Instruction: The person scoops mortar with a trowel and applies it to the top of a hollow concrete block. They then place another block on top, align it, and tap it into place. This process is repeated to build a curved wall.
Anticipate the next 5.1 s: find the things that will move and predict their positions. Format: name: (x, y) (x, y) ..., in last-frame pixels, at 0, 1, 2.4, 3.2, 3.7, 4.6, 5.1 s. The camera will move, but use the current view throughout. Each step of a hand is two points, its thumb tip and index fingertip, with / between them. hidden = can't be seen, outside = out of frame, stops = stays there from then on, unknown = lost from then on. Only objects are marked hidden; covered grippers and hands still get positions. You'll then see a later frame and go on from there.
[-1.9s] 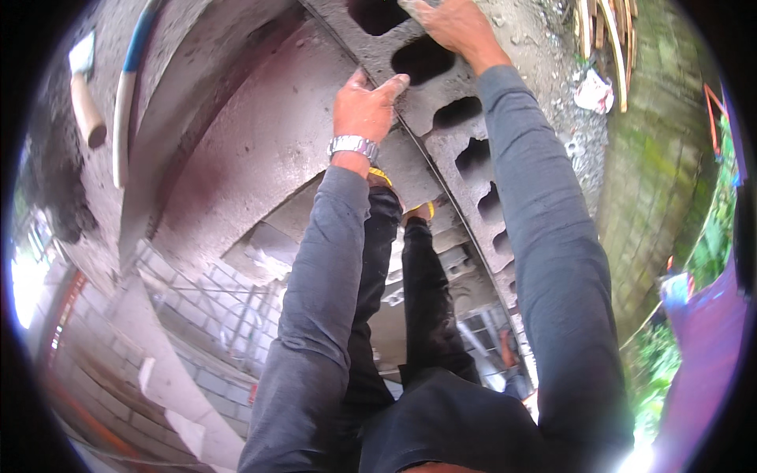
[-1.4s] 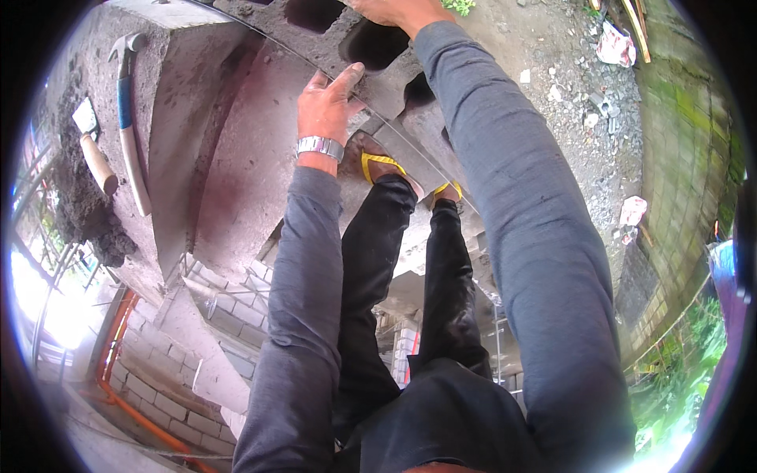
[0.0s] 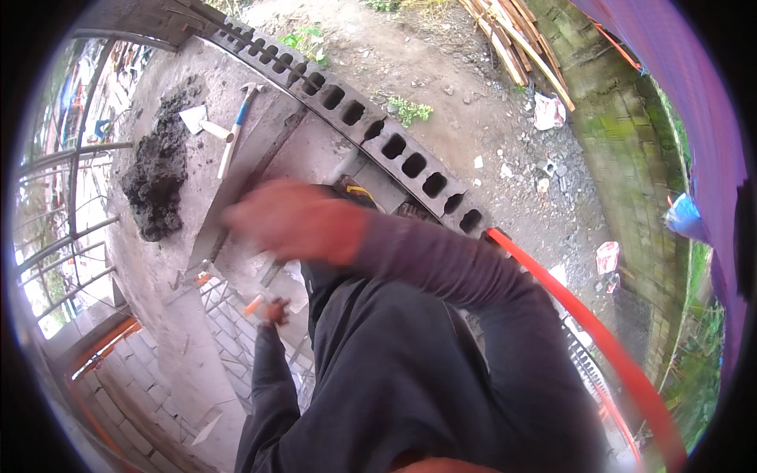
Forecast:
wooden-handled trowel: (208, 127) (208, 127) (192, 181) (176, 143) (177, 150) (208, 149) (180, 159)
left hand: (277, 312)/(280, 302) (203, 257)/(209, 255) (261, 224)/(273, 215) (276, 197)/(283, 190) (258, 198)/(266, 190) (264, 207)/(274, 198) (262, 209)/(272, 201)
right hand: (255, 252)/(253, 232) (281, 216)/(284, 207) (194, 190)/(198, 187) (182, 152)/(181, 142) (182, 160)/(185, 156) (213, 158)/(216, 153) (182, 168)/(186, 162)

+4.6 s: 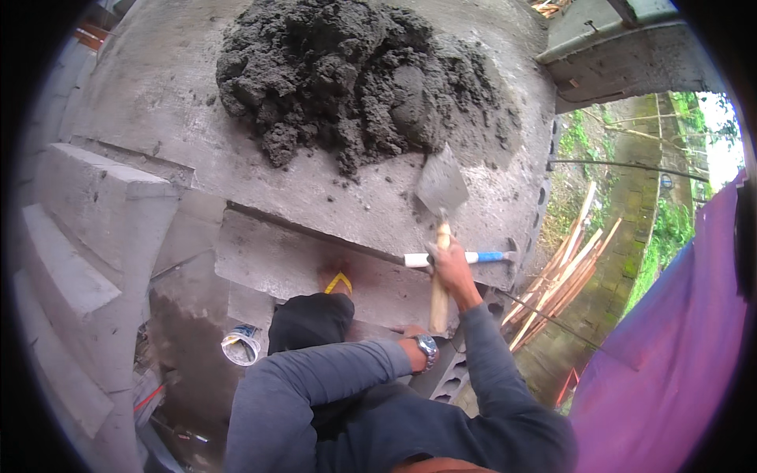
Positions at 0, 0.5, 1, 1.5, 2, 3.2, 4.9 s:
wooden-handled trowel: (444, 231) (442, 188) (494, 381) (476, 454) (489, 440) (453, 428) (413, 154)
left hand: (408, 367)/(410, 355) (407, 371)/(411, 362) (367, 412)/(368, 398) (356, 420)/(360, 405) (364, 425)/(367, 407) (379, 420)/(387, 406) (437, 387)/(438, 378)
right hand: (428, 237)/(432, 231) (415, 197)/(418, 190) (427, 358)/(435, 335) (422, 439)/(426, 425) (449, 420)/(448, 419) (414, 402)/(403, 404) (406, 153)/(409, 155)

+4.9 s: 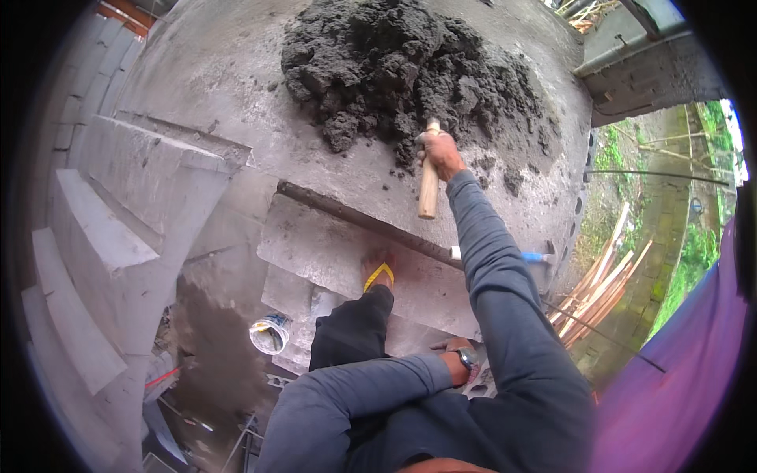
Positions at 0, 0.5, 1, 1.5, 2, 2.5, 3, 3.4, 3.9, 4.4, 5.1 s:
wooden-handled trowel: (433, 136) (424, 136) (420, 141) (421, 156) (444, 384) (425, 446) (436, 445) (420, 438) (415, 434) (407, 407) (424, 401)
left hand: (452, 380)/(453, 372) (436, 352)/(439, 342) (433, 369)/(434, 357) (415, 380)/(415, 372) (373, 419)/(366, 400) outside/(405, 469) (272, 422)/(289, 423) (248, 387)/(248, 383) (246, 387)/(244, 375) (228, 394)/(222, 381) (223, 381)/(223, 372)
right hand: (423, 141)/(425, 142) (417, 153)/(428, 143) (401, 146)/(405, 149) (417, 172)/(419, 162) (450, 408)/(456, 394) (424, 451)/(426, 447) (435, 448)/(430, 451) (416, 443)/(419, 442) (412, 438)/(419, 437) (405, 412)/(408, 413) (430, 409)/(422, 409)

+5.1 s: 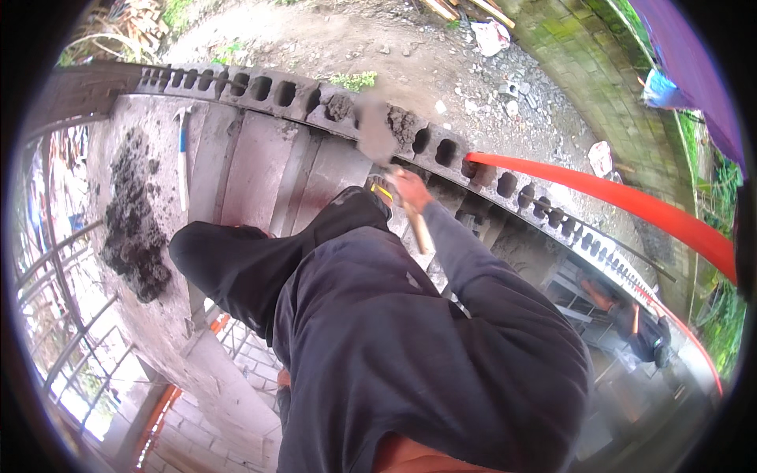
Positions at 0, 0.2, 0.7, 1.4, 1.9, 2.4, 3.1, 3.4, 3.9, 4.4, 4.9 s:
wooden-handled trowel: (393, 171) (360, 146) (392, 169) (401, 185) (415, 185) (350, 167) (218, 182) stops
left hand: (291, 364)/(291, 359) (268, 373)/(265, 364) (262, 378)/(259, 372) (264, 372)/(264, 369) (245, 360)/(243, 354) (210, 316)/(195, 313) (227, 245)/(229, 243) (274, 137)/(273, 137) (317, 118)/(310, 106) (322, 121)/(313, 118) (321, 121)/(311, 119)
right hand: (387, 173)/(390, 182) (361, 142)/(362, 157) (396, 165)/(390, 180) (400, 176)/(400, 193) (426, 173)/(412, 186) (344, 174)/(350, 164) (252, 173)/(252, 165) (409, 145)/(416, 147) (405, 147)/(416, 153) stops

